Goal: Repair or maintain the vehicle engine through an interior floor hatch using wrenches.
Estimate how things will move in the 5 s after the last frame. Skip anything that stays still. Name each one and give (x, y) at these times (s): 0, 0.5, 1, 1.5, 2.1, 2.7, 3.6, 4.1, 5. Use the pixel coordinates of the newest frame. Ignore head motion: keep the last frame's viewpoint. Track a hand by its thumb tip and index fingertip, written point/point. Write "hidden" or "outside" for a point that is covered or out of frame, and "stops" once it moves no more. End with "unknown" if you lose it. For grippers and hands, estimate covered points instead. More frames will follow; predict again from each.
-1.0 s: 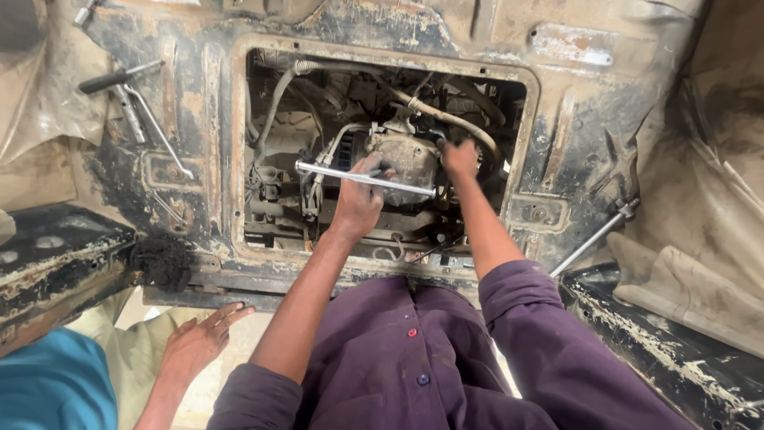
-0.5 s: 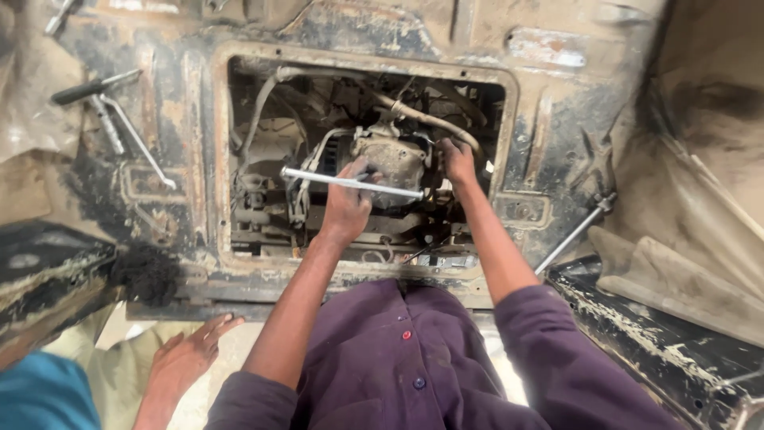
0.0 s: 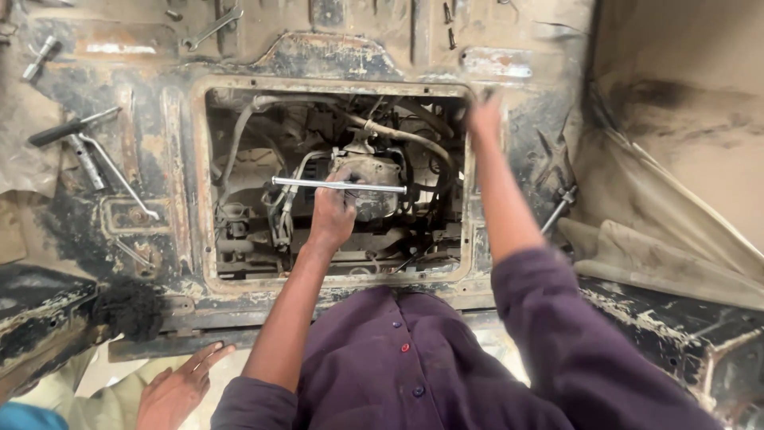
silver T-handle socket wrench: (339, 185) (318, 157) (335, 162) (359, 165) (366, 160) (299, 205) (274, 317) (324, 240) (385, 263)
left hand: (349, 191)/(356, 169) (335, 171)/(341, 163) (335, 183)/(344, 168) (346, 190)/(365, 170) (358, 183)/(370, 162) (311, 187)/(310, 181) (277, 305)/(289, 306) (345, 233)/(345, 228) (378, 261)/(391, 257)
right hand: (469, 93)/(486, 85) (487, 287)/(493, 279) (491, 279)/(497, 270) (484, 278)/(488, 269) (476, 274)/(483, 265) (397, 219)/(403, 195) (426, 70)/(424, 69) (415, 265)/(423, 257) (413, 265)/(418, 261)

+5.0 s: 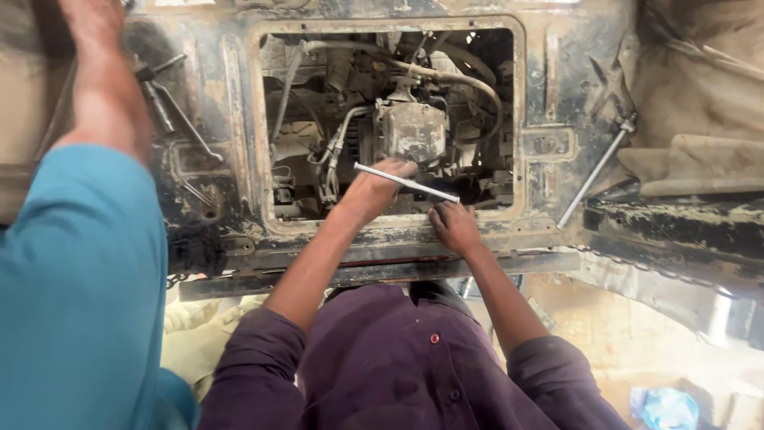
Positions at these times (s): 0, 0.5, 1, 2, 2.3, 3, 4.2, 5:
silver T-handle socket wrench: (406, 183) (382, 133) (382, 130) (286, 258) (333, 215) (459, 107) outside outside
left hand: (399, 181)/(411, 175) (387, 148)/(393, 140) (394, 140)/(388, 132) (300, 242)/(313, 246) (324, 205)/(346, 198) (364, 209)/(349, 204) (351, 209)/(332, 204) (334, 209)/(325, 213)
right hand: (431, 212)/(435, 211) (432, 214)/(435, 214) (415, 199)/(424, 178) (453, 35)/outside (401, 210)/(414, 220) (476, 122)/(489, 133) (444, 39)/(458, 29) (380, 140)/(432, 109)

